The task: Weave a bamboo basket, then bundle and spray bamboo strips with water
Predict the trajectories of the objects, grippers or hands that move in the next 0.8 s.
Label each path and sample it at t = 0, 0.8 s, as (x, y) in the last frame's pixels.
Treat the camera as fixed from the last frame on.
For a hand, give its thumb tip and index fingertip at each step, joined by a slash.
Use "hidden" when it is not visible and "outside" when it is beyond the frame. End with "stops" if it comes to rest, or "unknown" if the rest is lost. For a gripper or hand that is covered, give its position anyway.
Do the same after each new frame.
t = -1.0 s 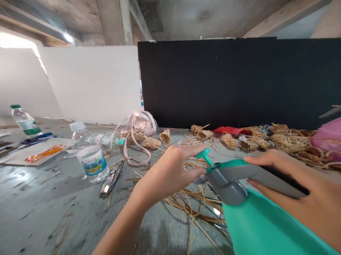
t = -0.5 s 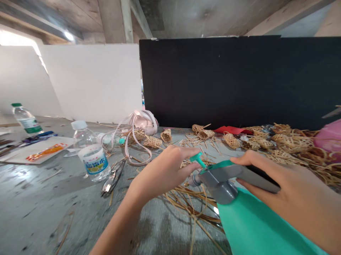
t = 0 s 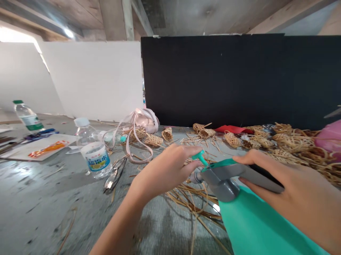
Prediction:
green pump spray bottle: (247, 208) (235, 214)
left hand: (201, 163)/(210, 155) (188, 160)/(195, 168)
right hand: (240, 177)/(231, 163) (239, 192)/(223, 169)

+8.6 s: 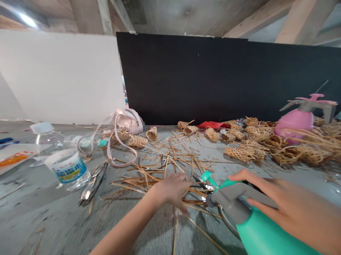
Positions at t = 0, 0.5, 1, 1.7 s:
green pump spray bottle: (256, 223) (260, 228) (257, 234) (262, 236)
left hand: (186, 221)/(197, 183) (192, 205)/(197, 187) (192, 202)/(199, 188) (201, 203)/(206, 194)
right hand: (250, 199)/(230, 180) (254, 202)/(236, 183) (254, 207)/(231, 189) (259, 208)/(238, 194)

